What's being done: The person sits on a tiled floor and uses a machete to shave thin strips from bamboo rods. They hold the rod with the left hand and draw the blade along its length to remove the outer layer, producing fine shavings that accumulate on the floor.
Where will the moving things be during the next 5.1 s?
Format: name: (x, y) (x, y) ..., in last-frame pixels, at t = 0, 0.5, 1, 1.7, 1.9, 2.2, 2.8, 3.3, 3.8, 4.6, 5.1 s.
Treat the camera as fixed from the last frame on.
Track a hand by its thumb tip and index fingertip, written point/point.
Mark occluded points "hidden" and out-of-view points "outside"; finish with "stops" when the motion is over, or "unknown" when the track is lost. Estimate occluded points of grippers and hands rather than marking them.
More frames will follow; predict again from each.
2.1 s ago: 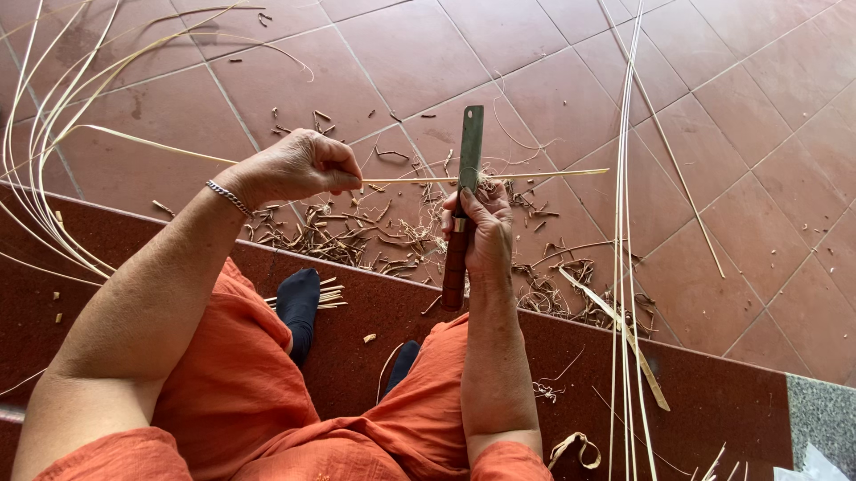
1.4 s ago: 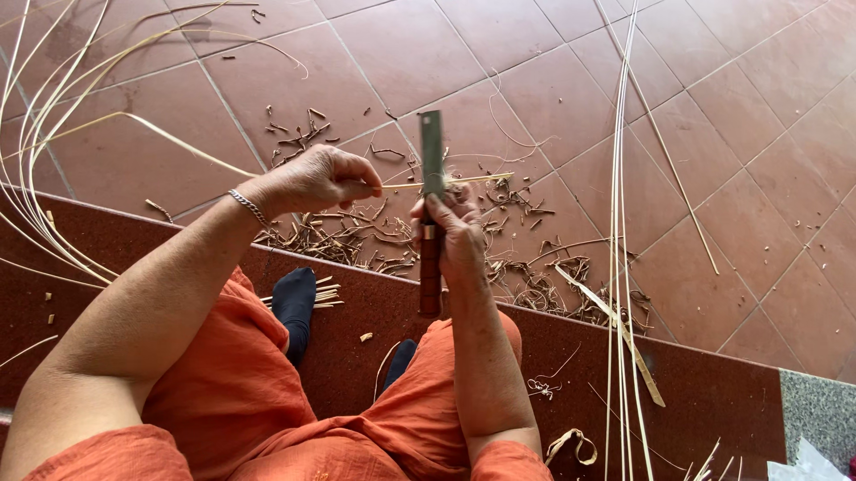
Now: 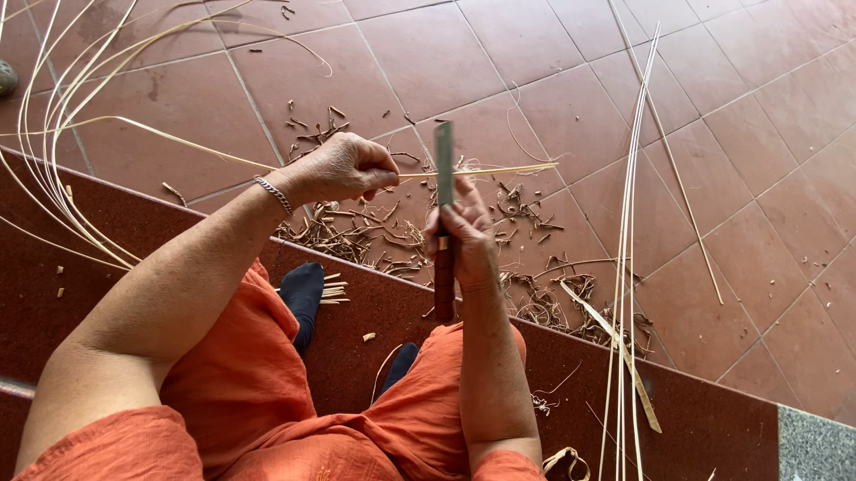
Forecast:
machete with brown wooden handle: (444, 222) (445, 219) (495, 217) (483, 219) (485, 220) (457, 223) (469, 222) (459, 233) (466, 230) (429, 227) (454, 219)
long thin bamboo strip: (201, 148) (209, 151) (201, 139) (198, 98) (196, 135) (214, 33) (195, 20) (514, 101) (452, 179) (496, 190) (494, 186)
left hand: (394, 182)/(396, 182) (397, 189)/(399, 192) (375, 181)/(382, 184) (379, 154)/(379, 145) (389, 154)/(379, 165) (379, 106)/(388, 115) (256, 32)/(258, 18) (397, 163)/(413, 162) (362, 179)/(375, 193) (407, 186)/(421, 183) (392, 185)/(394, 187)
right hand: (448, 204)/(453, 169) (448, 203)/(451, 181) (505, 198)/(507, 180) (491, 201)/(492, 173) (497, 197)/(491, 170) (468, 201)/(460, 169) (483, 190)/(484, 170) (461, 222)/(451, 174) (472, 217)/(469, 166) (429, 206)/(431, 182) (459, 196)/(460, 188)

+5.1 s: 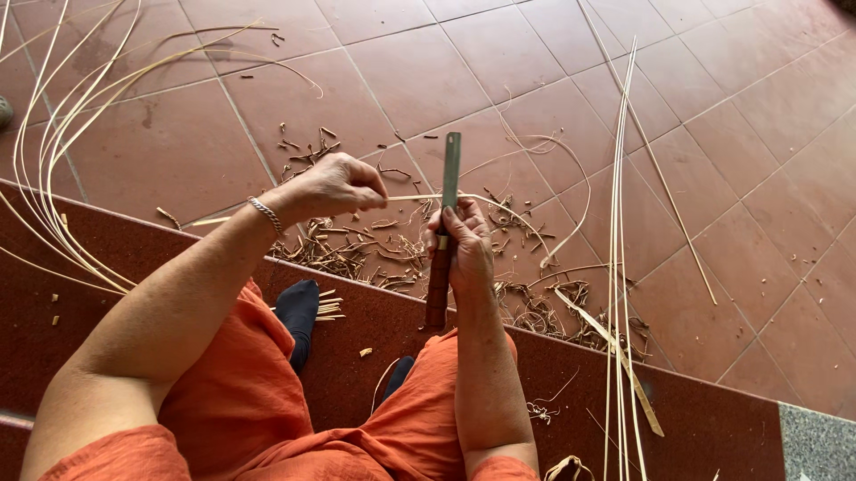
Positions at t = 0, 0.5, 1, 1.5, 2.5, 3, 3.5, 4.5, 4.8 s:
machete with brown wooden handle: (444, 231) (451, 227) (410, 234) (443, 230) (443, 231) (462, 230) (472, 231) (474, 229) (457, 231)
long thin bamboo strip: (481, 198) (493, 195) (463, 194) (415, 194) (414, 198) (403, 194) (394, 192) (398, 195) (404, 197)
left hand: (382, 200)/(384, 202) (350, 194)/(355, 194) (379, 208)/(379, 207) (355, 199)/(357, 202) (368, 206)/(371, 207) (337, 200)/(341, 200) (315, 192)/(320, 194) (339, 202)/(340, 206) (355, 203)/(356, 206)
right hand: (448, 208)/(448, 201) (453, 204)/(454, 200) (414, 212)/(416, 202) (450, 206)/(450, 201) (447, 207)/(447, 200) (468, 207)/(468, 203) (478, 209)/(480, 206) (482, 208)/(482, 206) (464, 208)/(463, 204)

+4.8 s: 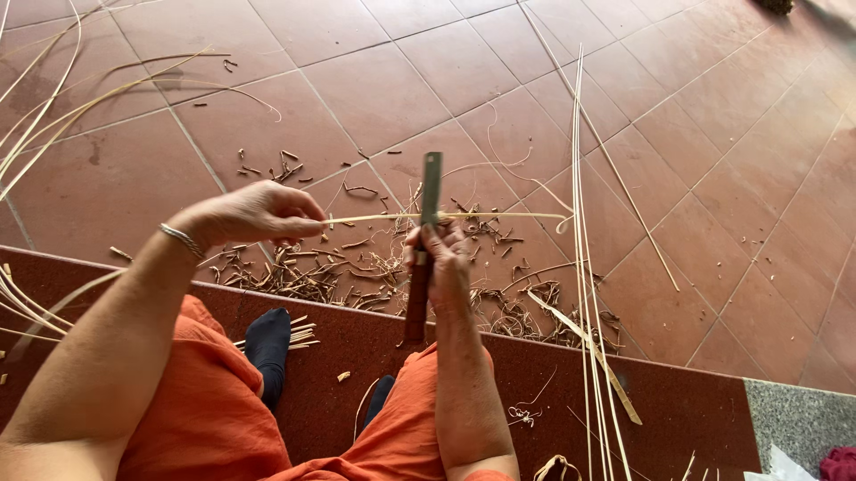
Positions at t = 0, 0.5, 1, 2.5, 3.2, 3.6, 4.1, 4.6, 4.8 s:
machete with brown wooden handle: (424, 247) (406, 246) (430, 242) (399, 252) (438, 247) (465, 248) (403, 254) (430, 249) (437, 249)
long thin bamboo strip: (368, 218) (373, 218) (359, 210) (370, 221) (347, 216) (334, 206) (376, 225) (358, 217) (349, 214)
left hand: (318, 228)/(321, 230) (347, 228)/(342, 231) (303, 217)/(300, 218) (360, 230)/(362, 228) (301, 225)/(308, 224) (266, 214)/(274, 212) (370, 233)/(369, 231) (343, 225)/(345, 219) (328, 221)/(340, 202)
right hand: (428, 223)/(427, 220) (408, 220)/(412, 217) (436, 217)/(437, 215) (403, 229)/(407, 222) (442, 229)/(448, 224) (468, 229)/(472, 226) (406, 234)/(412, 226) (432, 229)/(437, 221) (441, 229)/(446, 220)

